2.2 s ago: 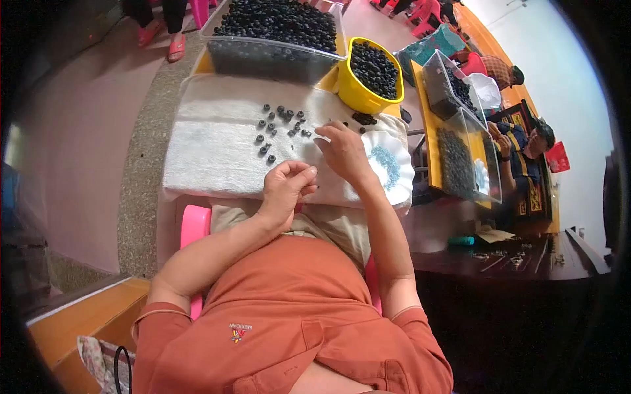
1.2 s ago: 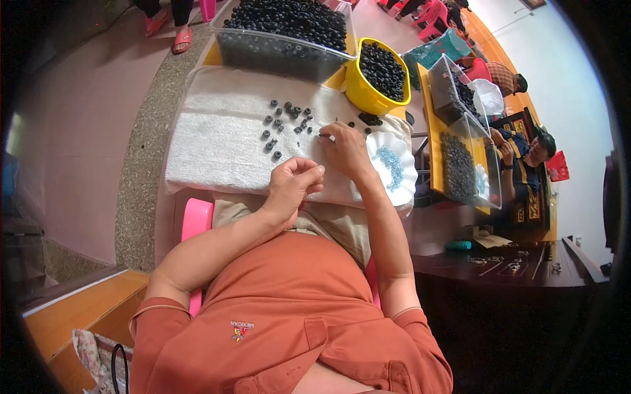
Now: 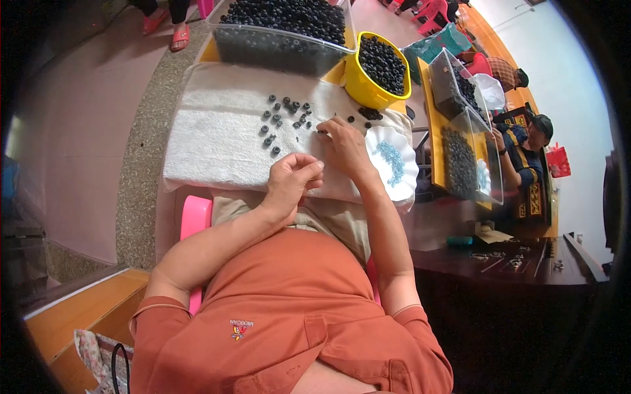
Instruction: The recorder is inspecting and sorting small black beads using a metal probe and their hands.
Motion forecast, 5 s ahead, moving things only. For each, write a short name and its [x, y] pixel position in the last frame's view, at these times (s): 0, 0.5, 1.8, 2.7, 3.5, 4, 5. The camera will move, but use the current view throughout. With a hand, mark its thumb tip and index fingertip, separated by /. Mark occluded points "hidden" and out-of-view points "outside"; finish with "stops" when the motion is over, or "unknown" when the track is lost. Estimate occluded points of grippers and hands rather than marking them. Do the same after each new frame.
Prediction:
left hand: [318, 165]/[317, 164] [318, 163]/[315, 163] [319, 165]/[316, 164] [318, 165]/[315, 164] [318, 165]/[315, 164] [325, 169]/[323, 168] [328, 169]/[330, 169]
right hand: [326, 136]/[322, 129] [357, 138]/[354, 131] [391, 163]/[386, 157] [385, 164]/[386, 162] [386, 168]/[382, 167] [344, 171]/[341, 168] [333, 177]/[330, 170]

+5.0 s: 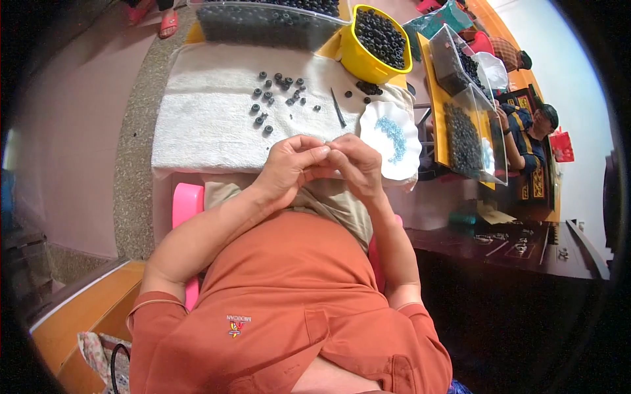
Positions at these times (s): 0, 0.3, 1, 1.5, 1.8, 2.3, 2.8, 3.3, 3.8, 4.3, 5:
small black bead: [317, 108] [317, 108] hidden hidden hidden hidden hidden [326, 134] [327, 144] [329, 145] [326, 140]
left hand: [325, 147]/[326, 147] [313, 138]/[315, 136] [317, 139]/[316, 138] [316, 139]/[316, 137] [314, 138]/[313, 135] [312, 135]/[309, 132] [312, 133]/[311, 131] [312, 134]/[311, 130] [319, 140]/[319, 137] [323, 147]/[324, 144] [320, 144]/[317, 140]
right hand: [330, 155]/[327, 149] [327, 146]/[322, 138] [320, 110]/[320, 109] [321, 113]/[319, 113] [318, 118]/[313, 111] [311, 118]/[311, 114] [315, 119]/[314, 113] [330, 133]/[326, 128] [336, 139]/[331, 135] [335, 145]/[329, 142] [329, 143]/[323, 137]

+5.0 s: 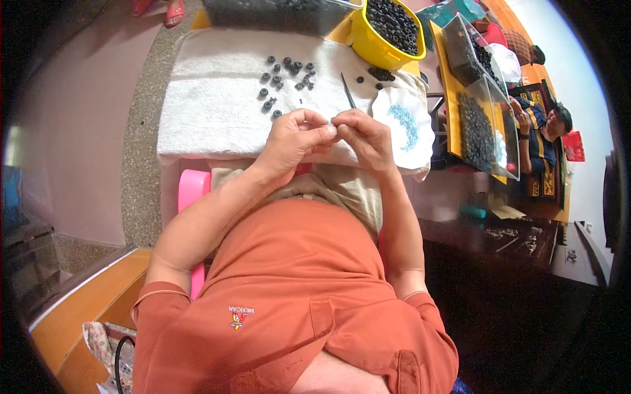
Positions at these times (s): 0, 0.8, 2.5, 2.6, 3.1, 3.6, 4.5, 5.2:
right hand: [340, 129]/[334, 123] [338, 128]/[338, 119] [384, 68]/[387, 63] [400, 39]/[406, 30] [328, 83]/[330, 75] [306, 94]/[304, 86] [285, 88]/[288, 80] [317, 99]/[313, 91]

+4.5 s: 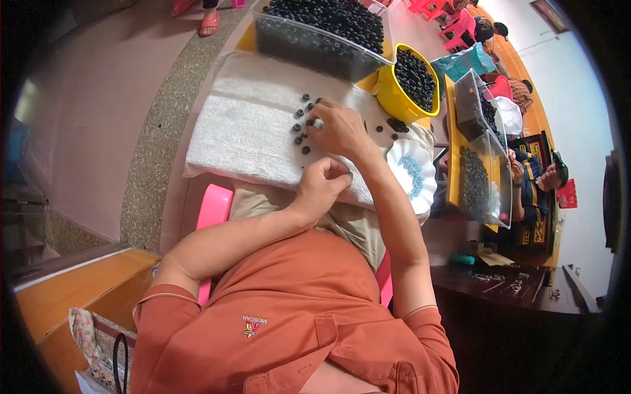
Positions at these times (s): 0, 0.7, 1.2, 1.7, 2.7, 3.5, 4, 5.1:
left hand: [350, 176]/[348, 173] [344, 166]/[344, 163] [343, 162]/[345, 162] [342, 161]/[345, 159] [339, 161]/[339, 157] [339, 164]/[338, 161] [340, 164]/[338, 161] [344, 166]/[340, 164]
right hand: [313, 126]/[317, 119] [341, 142]/[339, 134] [349, 167]/[347, 162] [349, 167]/[347, 161] [353, 144]/[349, 134] [343, 175]/[348, 159] [367, 175]/[371, 166] [406, 172]/[404, 167]

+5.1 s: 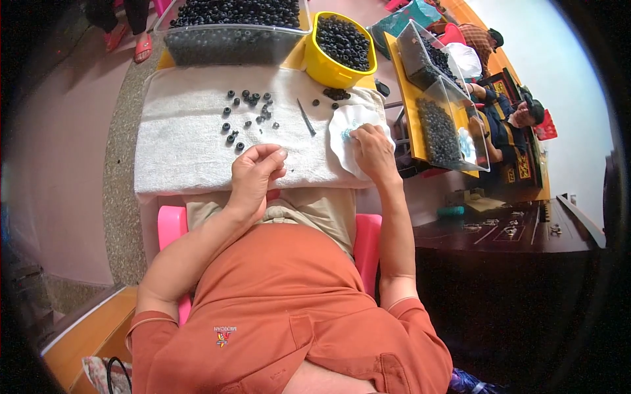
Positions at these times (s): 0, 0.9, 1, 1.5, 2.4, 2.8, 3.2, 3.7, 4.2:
left hand: [282, 151]/[279, 150] [285, 155]/[282, 152] [284, 155]/[282, 152] [284, 155]/[282, 152] [286, 155]/[284, 151] [292, 160]/[295, 154] [304, 163]/[309, 166] [304, 165]/[308, 170] [302, 163]/[303, 164]
right hand: [358, 140]/[355, 135] [358, 127]/[355, 122] [359, 128]/[355, 122] [361, 130]/[358, 125] [364, 134]/[362, 128] [352, 141]/[349, 138] [319, 162]/[315, 161] [313, 169]/[309, 167] [311, 167]/[308, 166]

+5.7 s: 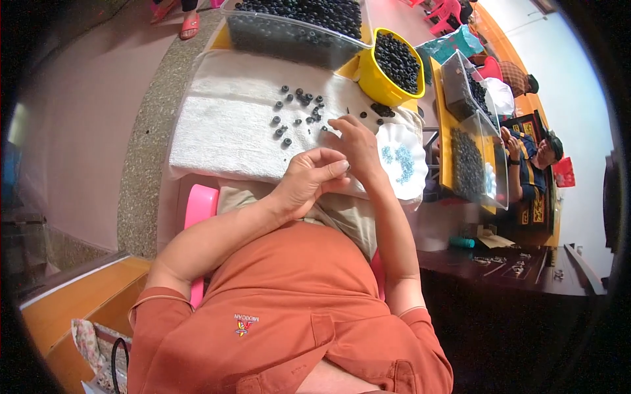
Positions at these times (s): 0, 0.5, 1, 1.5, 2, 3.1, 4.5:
left hand: [339, 162]/[342, 159] [337, 159]/[336, 157] [334, 157]/[333, 156] [333, 156]/[331, 155] [333, 157]/[331, 156] [331, 155]/[329, 155] [334, 157]/[335, 155]
right hand: [333, 136]/[333, 125] [331, 134]/[333, 129] [335, 138]/[336, 131] [337, 141]/[336, 135] [334, 143]/[332, 137] [334, 145]/[333, 136] [344, 160]/[339, 157]

